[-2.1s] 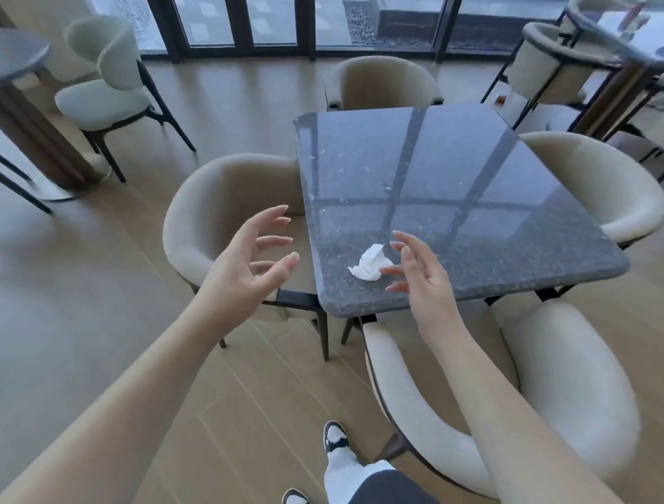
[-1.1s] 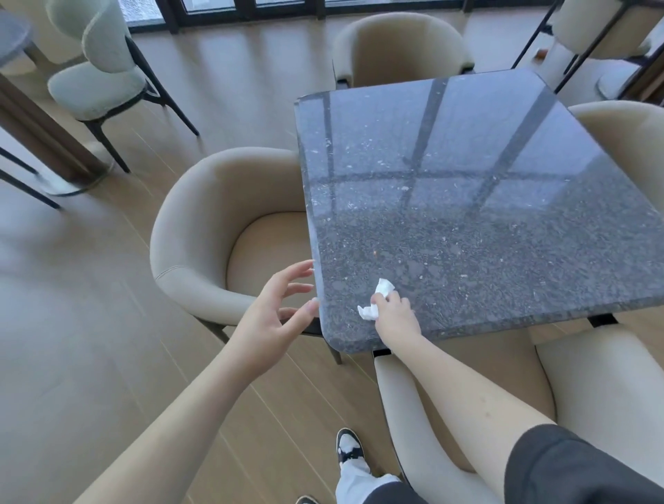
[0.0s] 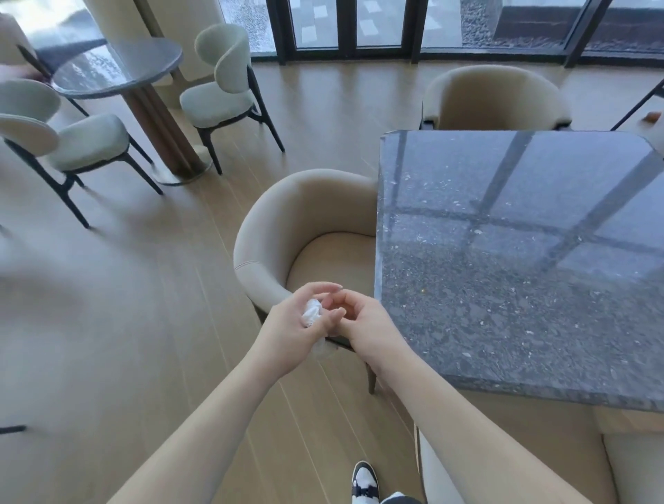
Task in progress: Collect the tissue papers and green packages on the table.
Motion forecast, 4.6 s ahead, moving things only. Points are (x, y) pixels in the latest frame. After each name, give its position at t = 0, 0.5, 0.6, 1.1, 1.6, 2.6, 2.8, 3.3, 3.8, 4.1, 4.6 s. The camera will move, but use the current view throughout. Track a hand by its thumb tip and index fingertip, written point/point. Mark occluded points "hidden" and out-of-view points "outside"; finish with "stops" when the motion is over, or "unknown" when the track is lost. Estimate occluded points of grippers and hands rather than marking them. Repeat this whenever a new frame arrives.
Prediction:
crumpled white tissue: (312, 312) (212, 323) (187, 335) outside outside outside outside hidden hidden hidden hidden
left hand: (342, 307)/(339, 287) (233, 320)/(223, 310) (200, 342)/(198, 312) outside outside outside outside unknown
right hand: (319, 314)/(320, 311) (272, 303)/(256, 306) (244, 310)/(226, 314) (14, 417)/outside outside outside outside unknown

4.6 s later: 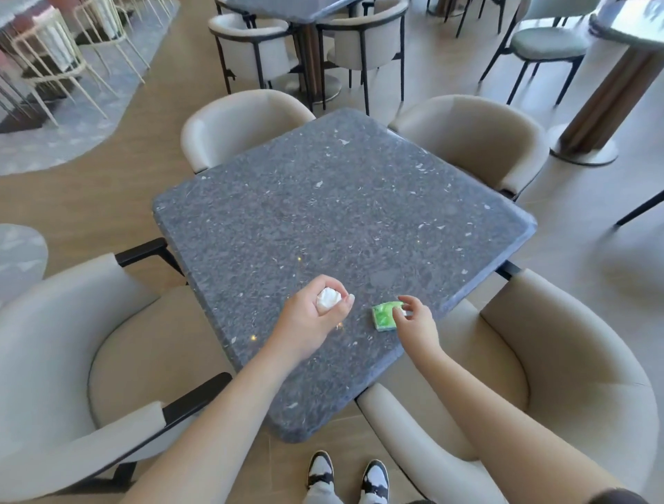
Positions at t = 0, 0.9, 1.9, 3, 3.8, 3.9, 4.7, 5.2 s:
crumpled white tissue: (328, 300) (307, 289) (510, 334) hidden hidden hidden outside outside
green tissue packet: (388, 316) (391, 309) (614, 394) hidden hidden hidden outside outside
left hand: (350, 298)/(343, 303) (327, 284)/(320, 288) (552, 349)/(542, 350) unknown
right hand: (396, 308)/(397, 299) (383, 307)/(397, 309) (657, 411)/(644, 387) unknown

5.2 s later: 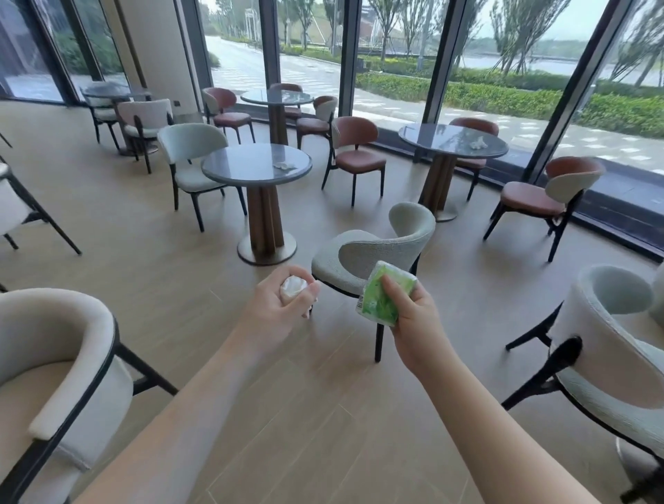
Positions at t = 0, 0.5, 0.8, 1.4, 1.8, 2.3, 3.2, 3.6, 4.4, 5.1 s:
crumpled white tissue: (294, 290) (310, 190) (286, 168) (261, 125) (275, 114) (265, 111) (274, 132) (283, 147) hidden hidden
green tissue packet: (386, 294) (379, 198) (345, 171) (302, 126) (305, 109) (293, 108) (294, 129) (300, 143) (301, 148) (308, 145)
wrinkled white tissue: (284, 166) (284, 166) (284, 166) (284, 166) (284, 166) (284, 166) (284, 166) (284, 166) (287, 168) (296, 155)
left hand: (320, 282)/(314, 290) (326, 184)/(322, 190) (299, 162)/(295, 170) (270, 120)/(268, 126) (284, 109)/(282, 115) (272, 109)/(270, 110) (279, 133)/(277, 133) (288, 149)/(286, 146) (289, 170)/(286, 167) (295, 155)/(297, 151)
right hand: (382, 279)/(378, 269) (375, 186)/(370, 189) (342, 161)/(340, 163) (300, 120)/(298, 118) (303, 104)/(302, 103) (290, 101)/(291, 103) (293, 124)/(294, 127) (298, 140)/(298, 141) (299, 146)/(300, 147) (307, 143)/(308, 144)

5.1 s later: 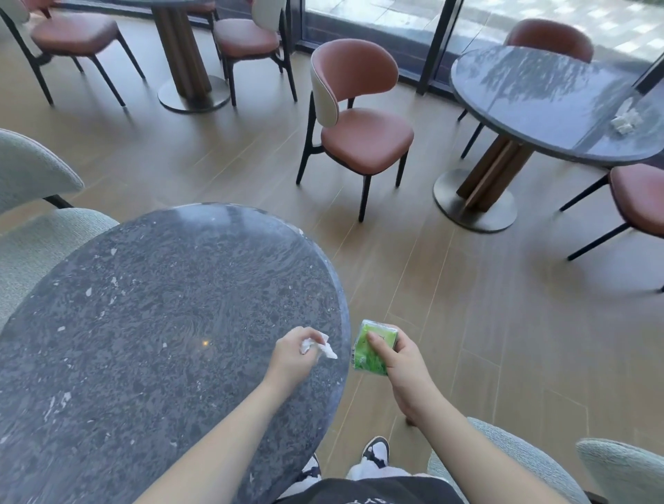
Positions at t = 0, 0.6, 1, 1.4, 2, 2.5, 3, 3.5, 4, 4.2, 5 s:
green tissue packet: (375, 347) (512, 293) (606, 244) (614, 188) (662, 149) outside outside outside outside outside outside
wrinkled white tissue: (320, 346) (434, 287) (496, 237) (527, 175) (590, 150) (662, 135) outside outside outside outside hidden
left hand: (315, 346)/(325, 345) (450, 279)/(453, 280) (518, 233)/(495, 246) (552, 177)/(536, 182) (600, 140)/(609, 136) outside outside outside outside outside (627, 131)/(613, 117)
right hand: (366, 334)/(366, 330) (509, 281)/(505, 278) (609, 231)/(599, 228) (620, 176)/(613, 177) outside/(661, 140) outside outside outside outside outside outside

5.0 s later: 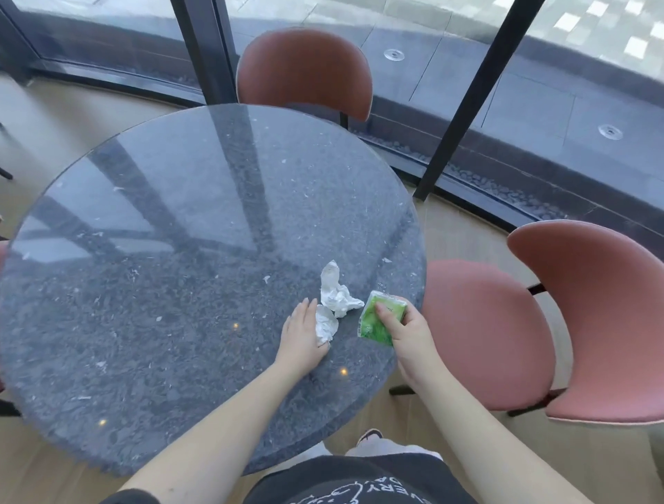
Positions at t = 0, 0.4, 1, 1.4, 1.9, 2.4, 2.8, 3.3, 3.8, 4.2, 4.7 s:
green tissue packet: (382, 318) (378, 284) (402, 268) (423, 263) (408, 247) (326, 284) outside hidden hidden hidden hidden
small white tissue wad: (326, 324) (320, 331) (358, 304) (345, 308) (336, 266) (246, 322) outside hidden hidden hidden hidden
left hand: (327, 337)/(310, 299) (319, 339)/(312, 322) (357, 311)/(349, 296) (346, 326)/(339, 310) (344, 277)/(341, 257) (266, 321)/(259, 308) outside unknown
right hand: (374, 305)/(375, 301) (370, 273)/(372, 268) (394, 257)/(394, 253) (415, 252)/(415, 249) (402, 238)/(394, 234) (314, 281)/(306, 271) outside unknown

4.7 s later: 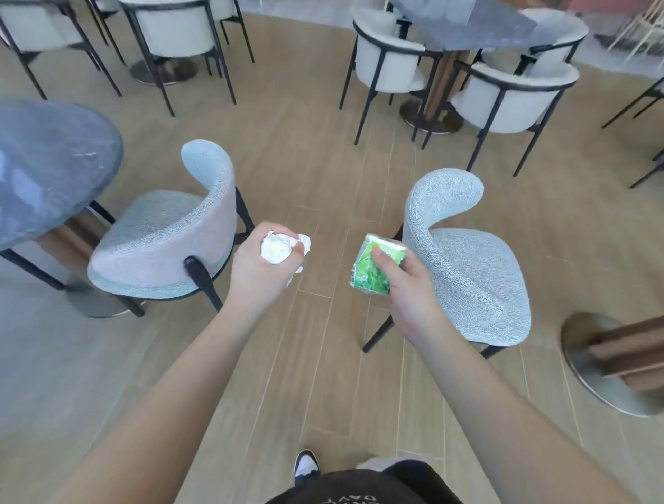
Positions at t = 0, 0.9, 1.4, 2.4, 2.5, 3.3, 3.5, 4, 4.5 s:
green tissue packet: (377, 265) (367, 124) (334, 83) (336, 10) (331, 10) outside outside outside outside
small white tissue wad: (280, 247) (304, 111) (288, 64) outside outside outside outside outside outside
left hand: (300, 245)/(296, 241) (315, 113)/(314, 109) (297, 64)/(295, 63) outside outside outside outside outside outside
right hand: (371, 252)/(371, 245) (362, 117)/(362, 112) (331, 78)/(332, 74) (333, 7)/(333, 4) (328, 6)/(329, 4) outside outside outside outside

